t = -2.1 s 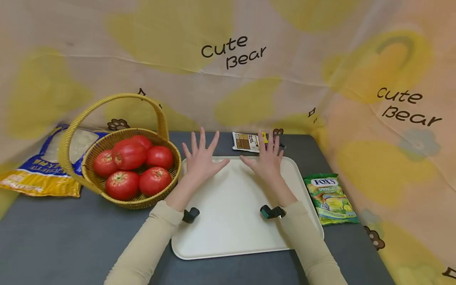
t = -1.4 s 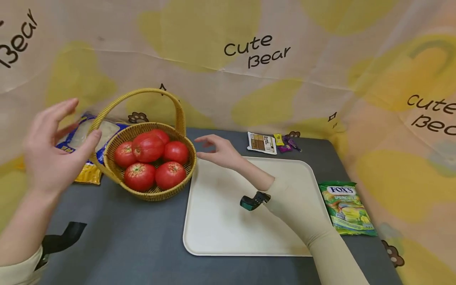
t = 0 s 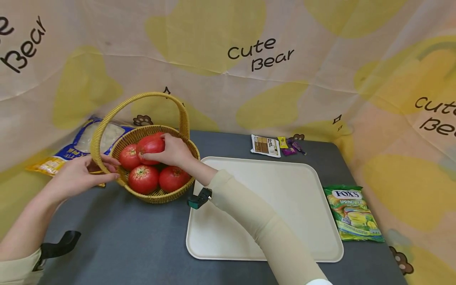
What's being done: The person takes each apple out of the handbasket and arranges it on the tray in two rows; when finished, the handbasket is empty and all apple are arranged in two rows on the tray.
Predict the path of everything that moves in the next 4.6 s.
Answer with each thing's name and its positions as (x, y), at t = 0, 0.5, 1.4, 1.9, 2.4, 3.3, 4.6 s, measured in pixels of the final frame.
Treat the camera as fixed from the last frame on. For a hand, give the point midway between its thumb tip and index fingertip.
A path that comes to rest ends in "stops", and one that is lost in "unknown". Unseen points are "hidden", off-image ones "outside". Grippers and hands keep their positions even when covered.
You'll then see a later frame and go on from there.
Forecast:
red tomato-like apple: (151, 148) (166, 145) (220, 162) (216, 169) stops
right hand: (149, 146) (167, 141) (216, 163) (213, 171) (216, 166) (180, 152) (172, 145)

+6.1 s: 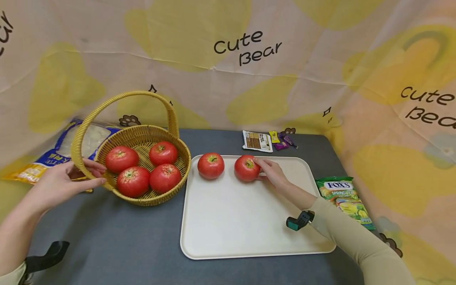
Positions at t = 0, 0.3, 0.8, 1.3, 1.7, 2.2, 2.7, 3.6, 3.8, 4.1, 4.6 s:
red tomato-like apple: (165, 179) (165, 179) (165, 179) (165, 179) (162, 179) (163, 168) (211, 149) (280, 165) stops
right hand: (252, 160) (252, 156) (216, 147) (159, 170) (154, 180) (156, 169) (205, 145) (278, 159) (277, 162) (278, 164) (277, 157)

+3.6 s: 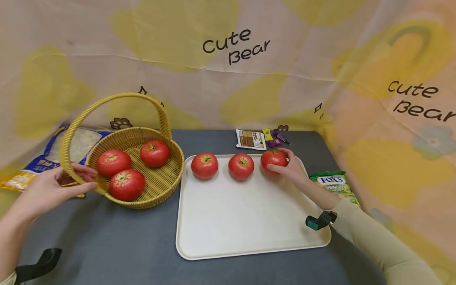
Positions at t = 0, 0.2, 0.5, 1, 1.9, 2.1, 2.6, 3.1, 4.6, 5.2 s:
red tomato-like apple: (155, 154) (155, 154) (155, 154) (155, 154) (155, 154) (155, 154) (150, 155) (147, 157) (203, 209) (203, 210)
right hand: (272, 157) (271, 160) (272, 161) (270, 155) (166, 152) (152, 152) (144, 154) (144, 158) (199, 210) (183, 184)

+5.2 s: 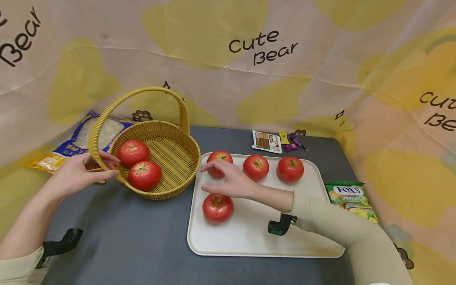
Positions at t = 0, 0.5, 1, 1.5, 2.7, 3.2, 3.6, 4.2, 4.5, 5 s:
red tomato-like apple: (145, 176) (145, 176) (142, 176) (145, 176) (249, 190) (254, 202) (259, 207) stops
right hand: (200, 180) (154, 166) (135, 175) (138, 175) (244, 185) (251, 200) (255, 207) (248, 194) (229, 176) (185, 157)

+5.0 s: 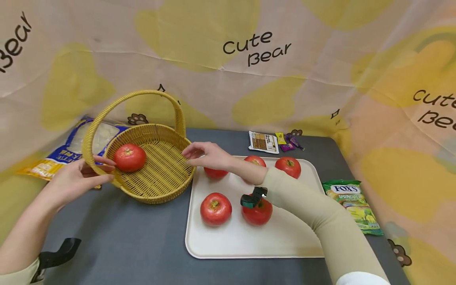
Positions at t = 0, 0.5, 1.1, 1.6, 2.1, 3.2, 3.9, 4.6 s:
red tomato-like apple: (130, 158) (130, 158) (132, 169) (169, 177) (162, 177) (213, 165) (282, 187) (295, 208)
right hand: (182, 160) (136, 150) (122, 159) (142, 174) (154, 177) (208, 162) (279, 180) (291, 203)

